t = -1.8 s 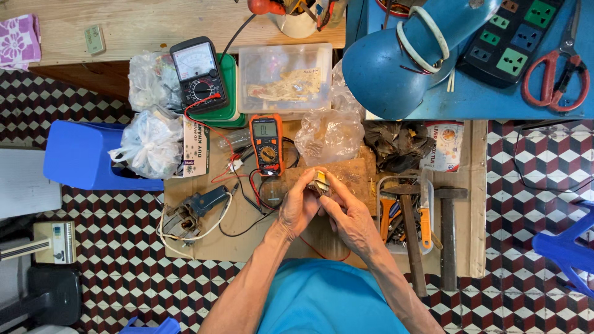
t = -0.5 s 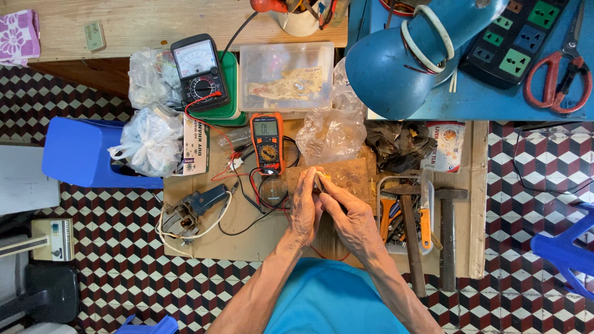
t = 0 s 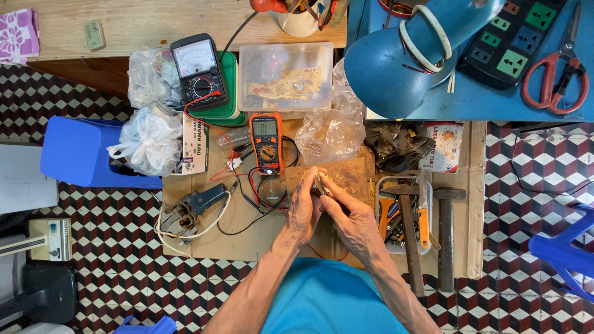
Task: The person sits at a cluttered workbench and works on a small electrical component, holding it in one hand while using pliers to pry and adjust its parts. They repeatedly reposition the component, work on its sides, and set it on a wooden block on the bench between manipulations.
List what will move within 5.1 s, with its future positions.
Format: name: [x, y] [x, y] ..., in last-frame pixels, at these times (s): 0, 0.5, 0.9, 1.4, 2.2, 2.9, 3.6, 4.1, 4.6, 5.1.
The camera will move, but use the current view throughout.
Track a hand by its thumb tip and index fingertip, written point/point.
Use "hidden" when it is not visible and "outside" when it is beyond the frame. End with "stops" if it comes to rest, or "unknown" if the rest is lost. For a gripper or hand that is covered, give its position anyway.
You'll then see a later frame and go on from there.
small transformer with yellow tape: [320, 182] [320, 182] [322, 183] [323, 185] [325, 187] [328, 186] stops
right hand: [325, 202]/[325, 178] [326, 202]/[325, 179] [328, 200]/[326, 181] [336, 198]/[328, 181] [332, 203]/[329, 182] [337, 200]/[330, 181] [339, 203]/[333, 182] [336, 203]/[332, 181] [347, 197]/[336, 178] [352, 196]/[335, 178]

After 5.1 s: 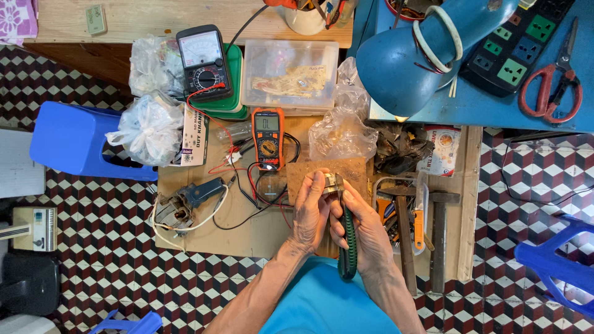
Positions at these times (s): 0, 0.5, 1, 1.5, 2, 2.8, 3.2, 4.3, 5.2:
small transformer with yellow tape: [331, 184] [326, 187] [295, 184] [301, 185] [310, 181] [300, 195] stops
green-handled utility knife: [348, 234] [346, 234] [349, 215] [353, 228] [352, 227] [324, 211] [321, 213] stops
left hand: [314, 175]/[327, 172] [313, 182]/[320, 177] [278, 174]/[294, 170] [300, 185]/[304, 173] [316, 192]/[310, 168] [306, 199]/[297, 189] [304, 201]/[295, 191] [307, 203]/[299, 191] [306, 203]/[300, 192]
right hand: [352, 194]/[335, 176] [349, 197]/[339, 180] [348, 184]/[341, 172] [349, 193]/[337, 198] [347, 205]/[338, 202] [329, 214]/[324, 211] [327, 218]/[321, 219] [327, 220]/[324, 223] [323, 220]/[322, 228]

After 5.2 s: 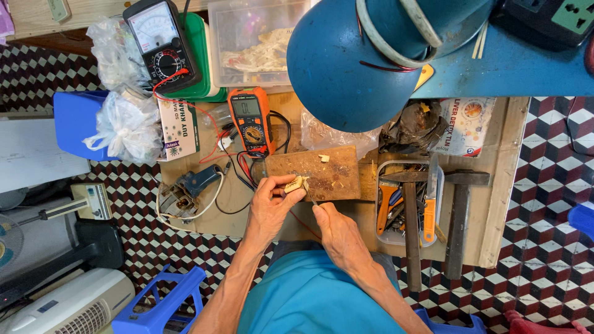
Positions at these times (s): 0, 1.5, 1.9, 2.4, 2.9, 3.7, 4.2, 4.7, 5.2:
small transformer with yellow tape: [295, 186] [296, 183] [297, 183] [298, 180] [300, 180] [305, 176] [303, 179] stops
green-handled utility knife: [315, 203] [318, 196] [318, 204] [324, 204] [338, 212] [355, 213] [324, 199] [316, 204] [319, 201]
left hand: [301, 193]/[295, 178] [303, 191]/[297, 177] [303, 192]/[298, 177] [305, 188]/[299, 173] [303, 190]/[295, 180] [312, 187]/[295, 161] [303, 182]/[297, 168] [299, 184]/[294, 174] [302, 185]/[296, 175]
right hand: [319, 211]/[321, 217] [323, 205]/[323, 210] [323, 207]/[321, 215] [329, 200]/[321, 213] [341, 197]/[326, 211] [355, 206]/[342, 210] [330, 205]/[321, 216] [319, 211]/[322, 222] [325, 208]/[318, 225]

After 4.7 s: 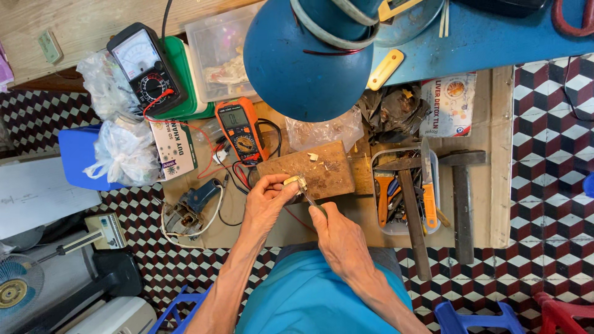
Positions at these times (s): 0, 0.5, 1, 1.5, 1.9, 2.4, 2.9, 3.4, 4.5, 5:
green-handled utility knife: [313, 203] [316, 200] [316, 202] [317, 196] [318, 195] [316, 201] [320, 197] [320, 202] [321, 194] [336, 193]
left hand: [295, 185]/[290, 177] [297, 186]/[292, 177] [299, 186]/[293, 178] [300, 183]/[293, 175] [299, 183]/[293, 175] [300, 185]/[293, 178] [301, 185]/[294, 178] [302, 185]/[294, 179] [306, 187]/[298, 180] [314, 183]/[297, 172]
right hand: [316, 209]/[322, 220] [322, 205]/[319, 224] [323, 206]/[322, 221] [321, 201]/[328, 213] [327, 202]/[326, 219] [323, 207]/[322, 226] [326, 204]/[329, 220] [327, 207]/[325, 227] [329, 202]/[332, 218] [342, 197]/[342, 211]

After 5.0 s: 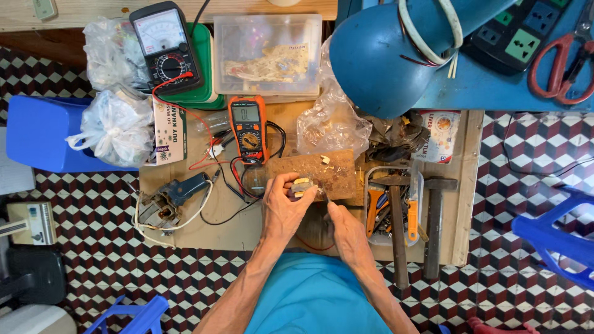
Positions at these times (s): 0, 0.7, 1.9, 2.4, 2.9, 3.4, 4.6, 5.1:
small transformer with yellow tape: [303, 187] [299, 170] [318, 171] [317, 174] [320, 171] [324, 173] [321, 171] [314, 175]
green-handled utility knife: [329, 201] [347, 183] [352, 196] [352, 200] [364, 240] [352, 235] [354, 236] [346, 228]
left hand: [312, 189]/[295, 177] [275, 167]/[304, 151] [298, 163]/[319, 148] [299, 165]/[324, 148] [310, 171]/[320, 153] [324, 184]/[319, 154] [324, 190]/[313, 152] [320, 187]/[310, 159]
right hand: [335, 206]/[331, 220] [347, 195]/[349, 166] [357, 210]/[353, 182] [354, 212]/[351, 181] [356, 204]/[353, 174] [345, 197]/[339, 171] [347, 204]/[337, 179] [334, 198]/[329, 179]

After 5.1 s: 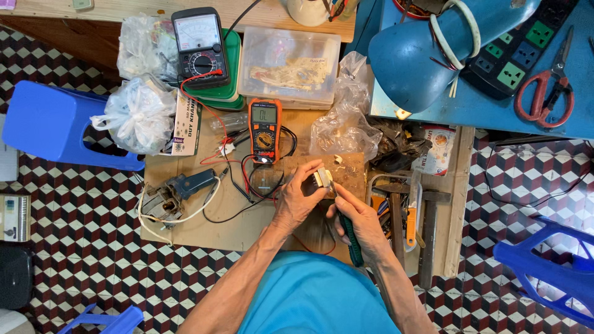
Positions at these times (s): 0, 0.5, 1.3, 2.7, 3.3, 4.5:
green-handled utility knife: [349, 230] [345, 234] [347, 235] [342, 230] [341, 231] [346, 215]
right hand: [341, 200]/[335, 184] [337, 203]/[333, 187] [338, 203]/[332, 188] [336, 200]/[329, 183] [337, 199]/[330, 184] [326, 210]/[347, 172]

